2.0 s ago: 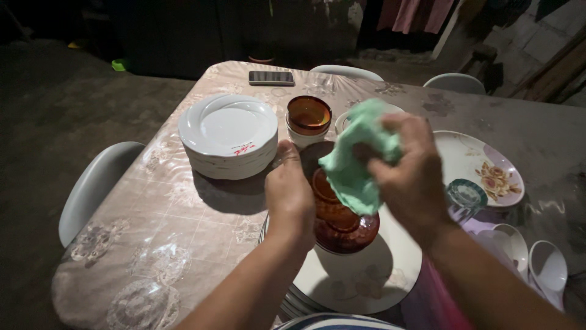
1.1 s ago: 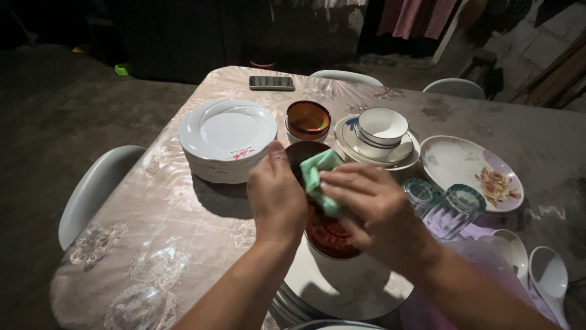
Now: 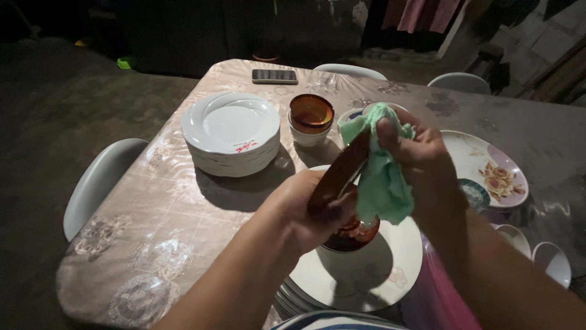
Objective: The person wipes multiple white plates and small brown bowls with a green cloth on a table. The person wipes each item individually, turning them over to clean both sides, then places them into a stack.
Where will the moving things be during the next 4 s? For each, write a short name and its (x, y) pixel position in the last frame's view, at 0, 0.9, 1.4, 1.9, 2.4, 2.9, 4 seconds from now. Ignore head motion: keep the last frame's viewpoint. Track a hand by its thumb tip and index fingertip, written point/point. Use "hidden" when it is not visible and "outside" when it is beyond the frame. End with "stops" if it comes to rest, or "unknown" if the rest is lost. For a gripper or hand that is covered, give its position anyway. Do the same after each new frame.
green cloth: (382, 165) (356, 182) (362, 173) (380, 168) (318, 210) (376, 207) (361, 208)
small brown saucer: (341, 172) (323, 153) (339, 169) (335, 153) (272, 179) (210, 221) (217, 227)
small brown saucer: (350, 227) (350, 227) (350, 227) (350, 227) (350, 227) (350, 227) (348, 216)
left hand: (343, 161)/(354, 170) (297, 154)/(311, 149) (320, 148)/(345, 152) (296, 137)/(315, 153) (240, 149)/(264, 153) (193, 207)/(186, 209) (324, 199)/(315, 189)
right hand: (390, 122)/(366, 133) (361, 157)/(351, 144) (350, 140)/(337, 130) (384, 149)/(374, 139) (329, 213)/(305, 192) (379, 189)/(361, 166) (368, 208)/(356, 181)

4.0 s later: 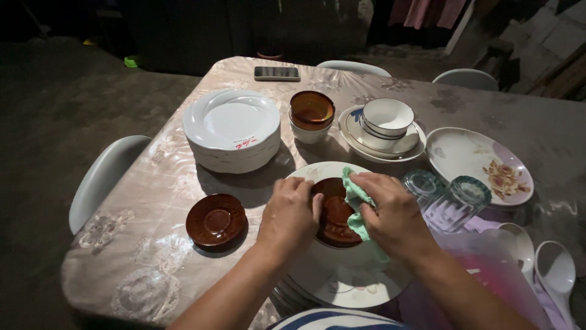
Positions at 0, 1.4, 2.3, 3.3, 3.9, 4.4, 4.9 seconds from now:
green cloth: (358, 204) (342, 199) (343, 172) (311, 198) (319, 209) (404, 158) (388, 171)
small brown saucer: (336, 210) (398, 229) (316, 221) (299, 190) (308, 198) (366, 193) (363, 202)
left hand: (321, 195)/(312, 185) (313, 177)/(318, 182) (277, 172)/(287, 165) (263, 157)/(285, 178) (262, 156)/(283, 179) (361, 187)/(378, 185) (339, 168)/(363, 175)
right hand: (365, 203)/(353, 176) (361, 221)/(342, 189) (346, 171)/(338, 145) (330, 221)/(310, 193) (337, 230)/(315, 209) (397, 152)/(383, 146) (383, 151)/(369, 146)

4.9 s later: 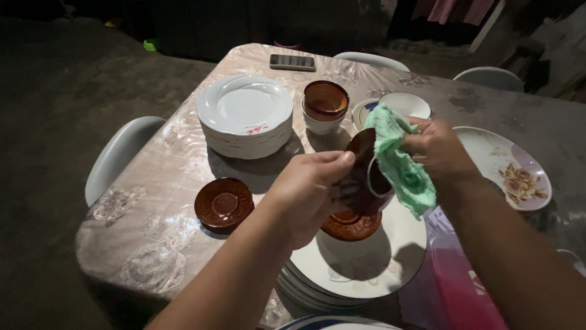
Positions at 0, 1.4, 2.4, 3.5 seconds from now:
green cloth: (398, 160) (388, 172) (338, 187) (370, 162)
small brown saucer: (368, 172) (355, 168) (325, 160) (350, 165)
left hand: (349, 150)/(372, 159) (339, 160)/(351, 156) (307, 154)/(323, 156) (319, 154)/(343, 158)
right hand: (394, 140)/(380, 134) (396, 160)/(370, 133) (362, 210)/(337, 175) (388, 171)/(361, 145)

